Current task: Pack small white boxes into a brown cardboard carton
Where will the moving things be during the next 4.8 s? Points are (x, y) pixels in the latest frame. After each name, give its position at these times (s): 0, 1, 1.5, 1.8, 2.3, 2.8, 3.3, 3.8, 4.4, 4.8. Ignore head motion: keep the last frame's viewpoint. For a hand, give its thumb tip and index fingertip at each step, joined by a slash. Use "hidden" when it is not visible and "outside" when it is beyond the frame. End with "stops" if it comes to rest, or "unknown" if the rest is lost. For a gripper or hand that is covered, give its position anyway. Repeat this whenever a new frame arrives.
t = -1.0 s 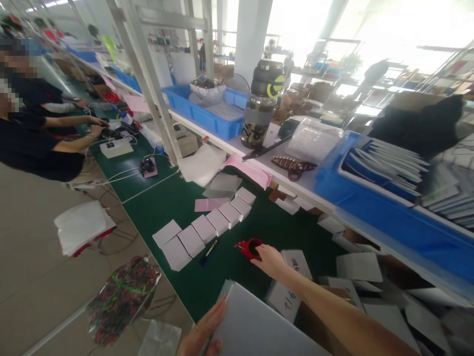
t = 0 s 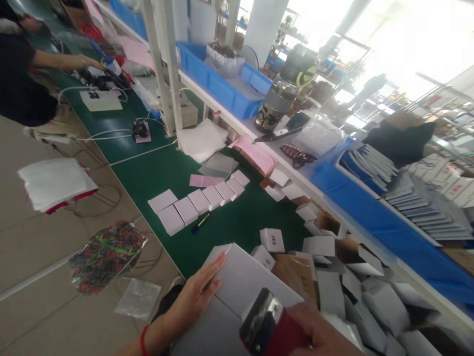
red tape dispenser: (244, 241) outside outside (255, 355) (245, 329) (255, 326) (252, 325) (248, 321) (245, 319) (246, 317)
left hand: (219, 281)/(225, 258) (227, 309)/(235, 298) (233, 320)/(233, 341) (235, 315)/(231, 325) (223, 280)/(215, 295) (192, 243)/(187, 256) (194, 250)/(189, 264) (209, 264)/(205, 274) (200, 277)/(204, 266) (215, 350)/(215, 273)

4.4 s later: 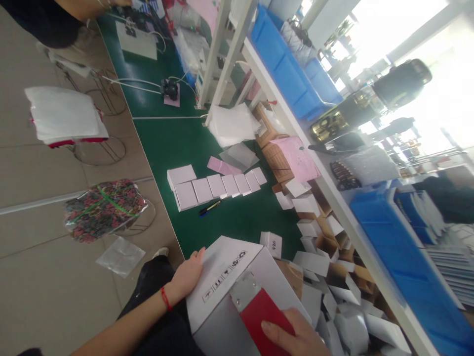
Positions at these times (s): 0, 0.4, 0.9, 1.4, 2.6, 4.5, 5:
red tape dispenser: (261, 314) (264, 314) (293, 353) outside outside hidden (335, 304)
large white cardboard carton with brown interior: (241, 295) (243, 300) (250, 316) (265, 335) (261, 313) (250, 292) (276, 317)
left hand: (209, 259)/(212, 249) (231, 336)/(233, 262) (243, 307)/(242, 257) (256, 310)/(245, 256) outside/(304, 331) (262, 352)/(274, 341) outside
right hand: (260, 316)/(263, 322) (262, 315)/(259, 311) (288, 355)/(281, 343) outside outside unknown

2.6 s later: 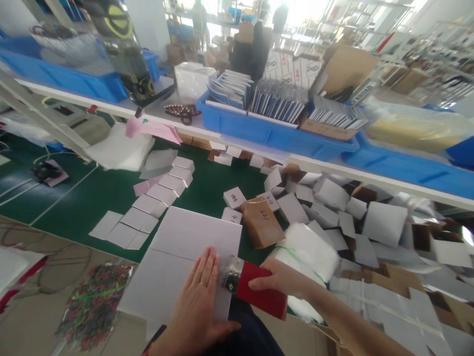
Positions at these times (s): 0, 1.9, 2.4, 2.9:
red tape dispenser: (256, 285) hidden (260, 208) (229, 226)
large white cardboard carton with brown interior: (185, 272) (191, 266) (192, 268) (179, 282)
left hand: (229, 313)/(217, 254) (236, 288)/(245, 272) (231, 310)/(229, 319) unknown

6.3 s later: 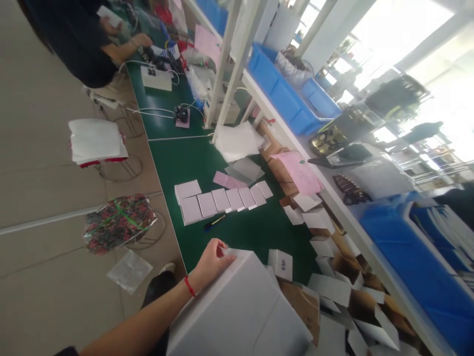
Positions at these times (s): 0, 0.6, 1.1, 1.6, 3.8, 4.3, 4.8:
large white cardboard carton with brown interior: (237, 311) (237, 306) (262, 348) (270, 349) (268, 329) (256, 314) (247, 301)
left hand: (236, 255)/(226, 249) (230, 270)/(238, 255) outside/(316, 328) outside/(331, 338) outside unknown

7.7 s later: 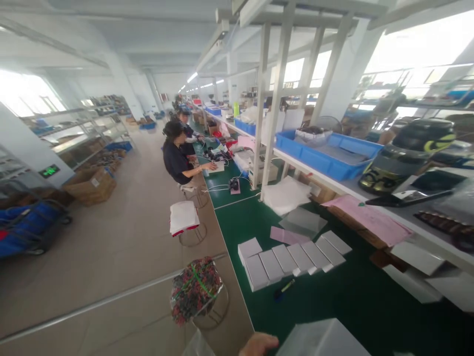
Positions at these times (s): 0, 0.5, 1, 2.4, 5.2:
large white cardboard carton with brown interior: (322, 341) outside outside outside outside

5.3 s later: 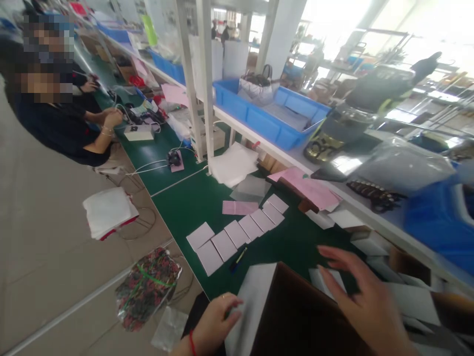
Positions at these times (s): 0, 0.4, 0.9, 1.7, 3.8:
large white cardboard carton with brown interior: (296, 316) (286, 321) stops
bunch of small white boxes: (230, 241) (227, 240) (230, 245) (224, 242) (298, 337)
left hand: (237, 315)/(243, 307) (206, 267)/(204, 249) (206, 272)/(209, 249) (202, 266)/(201, 241) outside/(316, 333)

